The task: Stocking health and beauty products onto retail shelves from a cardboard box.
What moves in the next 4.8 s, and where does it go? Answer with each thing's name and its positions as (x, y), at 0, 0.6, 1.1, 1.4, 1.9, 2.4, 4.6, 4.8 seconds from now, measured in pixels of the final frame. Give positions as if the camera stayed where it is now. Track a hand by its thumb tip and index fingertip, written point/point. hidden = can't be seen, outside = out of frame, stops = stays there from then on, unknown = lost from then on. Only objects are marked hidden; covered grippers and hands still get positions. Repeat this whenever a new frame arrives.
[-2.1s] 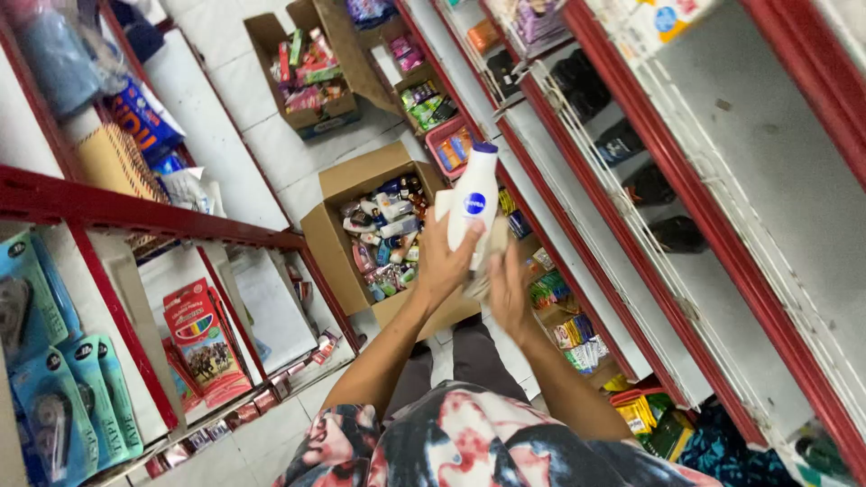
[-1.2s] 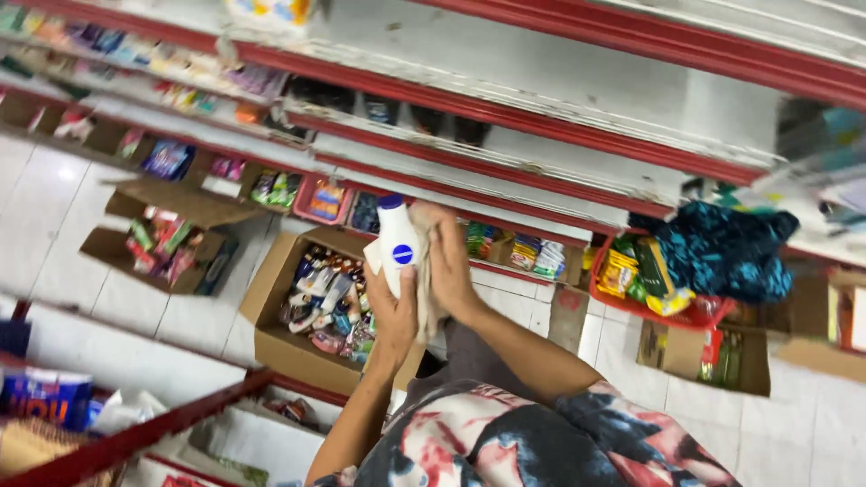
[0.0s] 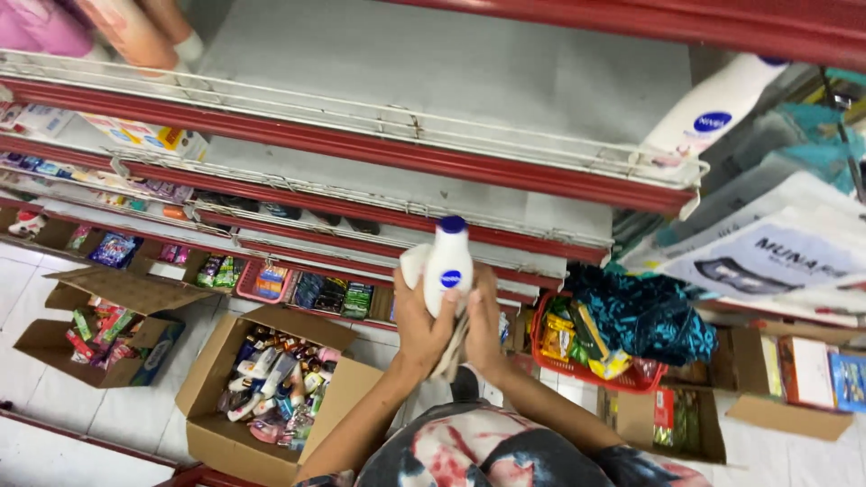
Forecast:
white Nivea bottle with blue cap: (448, 271) (429, 274) (385, 282) (379, 284) (290, 314) (245, 302) hidden hidden
small white bottle with pink print: (413, 264) (394, 271) (351, 285) (343, 286) hidden hidden (18, 191) (19, 189)
beige cloth: (453, 345) (440, 332) (400, 342) (390, 345) (342, 336) (303, 335) (58, 146) (62, 141)
left hand: (458, 292)/(446, 278) (442, 298)/(423, 282) (395, 303)/(383, 290) (389, 310)/(372, 291) (347, 333)/(342, 312) (306, 336)/(305, 300) (75, 185)/(77, 183) (78, 183)/(81, 183)
right hand: (475, 289)/(458, 266) (423, 270)/(426, 225) (393, 274)/(384, 244) (373, 283)/(362, 261) (292, 319)/(289, 272) (250, 305)/(245, 256) unknown

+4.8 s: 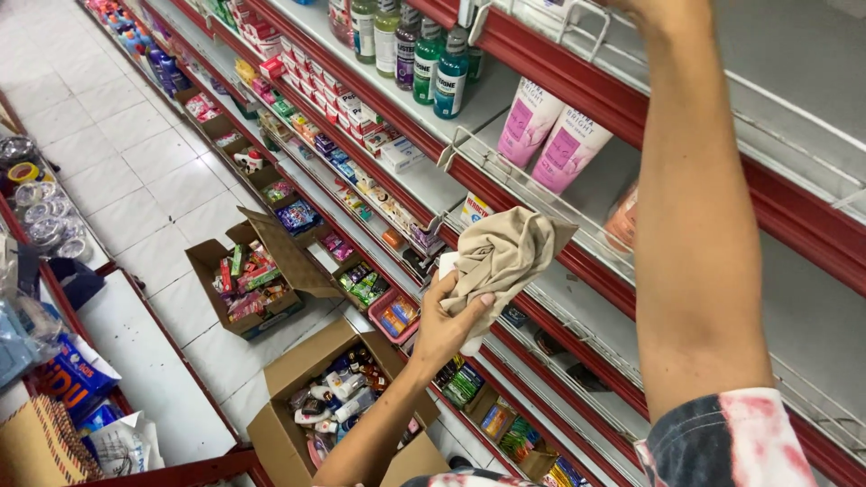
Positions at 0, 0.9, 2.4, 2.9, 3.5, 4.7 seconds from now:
small white bottle with pink print: (448, 269) (432, 246) (501, 416) (603, 455) outside (746, 480)
beige cloth: (503, 257) (479, 218) (510, 358) (624, 400) outside (765, 417)
left hand: (498, 295)/(486, 287) (476, 270)/(469, 247) (514, 422)/(503, 386) (614, 470)/(613, 428) outside outside/(756, 448)
right hand: outside (545, 116)/(598, 34) (532, 380)/(525, 362) (661, 438)/(645, 414) outside outside

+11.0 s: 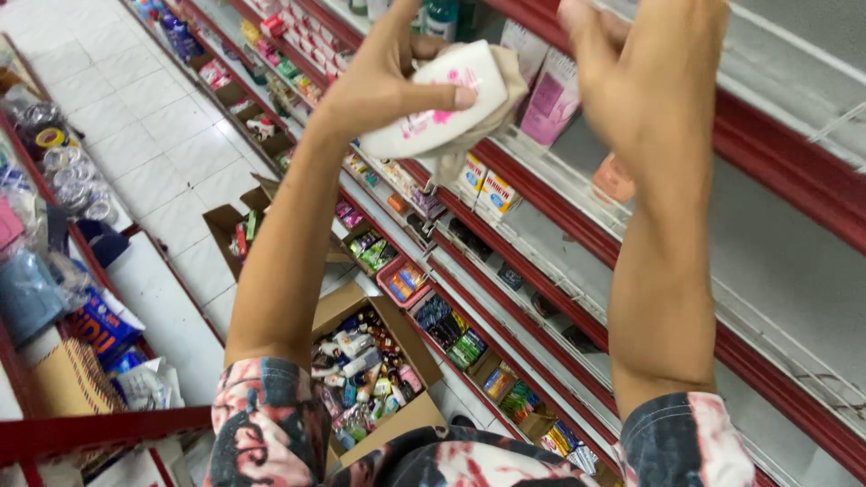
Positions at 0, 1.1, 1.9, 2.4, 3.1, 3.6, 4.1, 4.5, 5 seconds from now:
small white bottle with pink print: (436, 103) (444, 417) (453, 396) (433, 368) (431, 368) (410, 373) (402, 363) hidden hidden
beige cloth: (495, 106) (480, 382) (466, 411) (442, 382) (450, 373) (448, 346) (424, 374) (423, 375) (445, 379)
green and white Nivea tube: hidden hidden (377, 344) (377, 344) (385, 337) (376, 373) (377, 386) (392, 382) (420, 356)
left hand: (466, 101)/outside (427, 402)/(430, 393) (433, 397)/(434, 397) (384, 358)/(373, 350) (392, 349)/(377, 344) (384, 382)/(381, 385) (383, 405)/(400, 394) (400, 396)/(414, 395) (422, 363)/(423, 359)

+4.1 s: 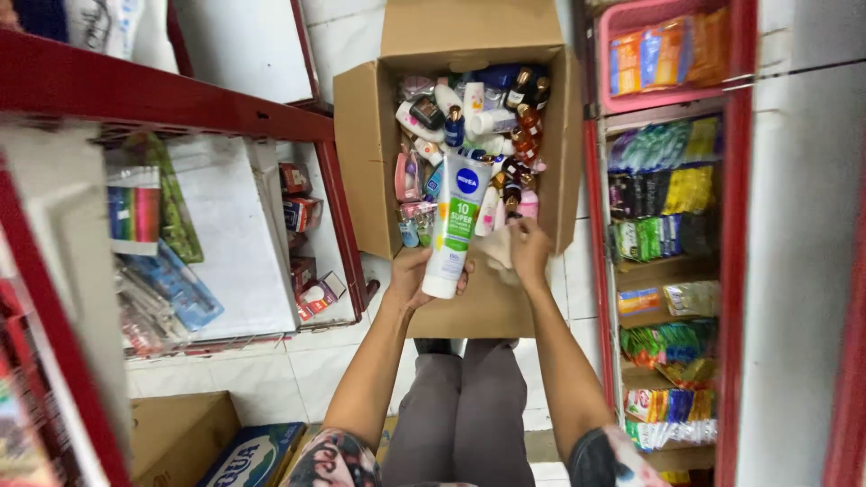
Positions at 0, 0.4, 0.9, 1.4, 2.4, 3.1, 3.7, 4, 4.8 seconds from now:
beige cloth: (501, 249) (579, 288) (727, 408) (725, 482) outside outside hidden hidden hidden
green and white Nivea tube: (457, 223) (538, 267) hidden hidden hidden hidden hidden hidden hidden
left hand: (427, 249)/(461, 254) (477, 274)/(498, 288) (687, 292)/(656, 270) unknown
right hand: (513, 230)/(516, 227) (531, 358)/(520, 321) outside/(713, 478) outside unknown

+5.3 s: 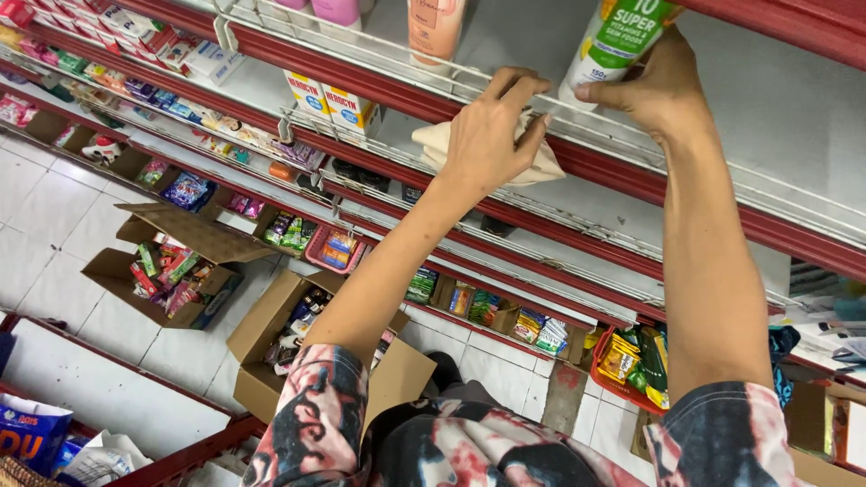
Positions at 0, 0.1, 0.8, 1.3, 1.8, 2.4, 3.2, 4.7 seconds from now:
beige cloth: (498, 150) (497, 152) (458, 138) (394, 124) (401, 122) (414, 121) (403, 130) (438, 144)
green and white Nivea tube: (622, 34) (613, 38) (564, 38) (568, 34) (568, 34) (568, 34) (568, 34) (541, 41)
peach and white lotion tube: (434, 27) (434, 27) (434, 27) (424, 12) (417, 12) (416, 21) stops
left hand: (538, 118)/(543, 86) (538, 119)/(542, 87) (475, 84)/(441, 37) (435, 57)/(380, 9) (426, 53)/(389, 16) (427, 58)/(387, 10) (433, 74)/(397, 28) (474, 91)/(476, 75)
right hand: (582, 97)/(611, 40) (572, 101)/(597, 44) (545, 99)/(588, 52) (451, 76)/(466, 23) (478, 47)/outside (475, 31)/outside (558, 59)/(573, 17) (514, 86)/(552, 27)

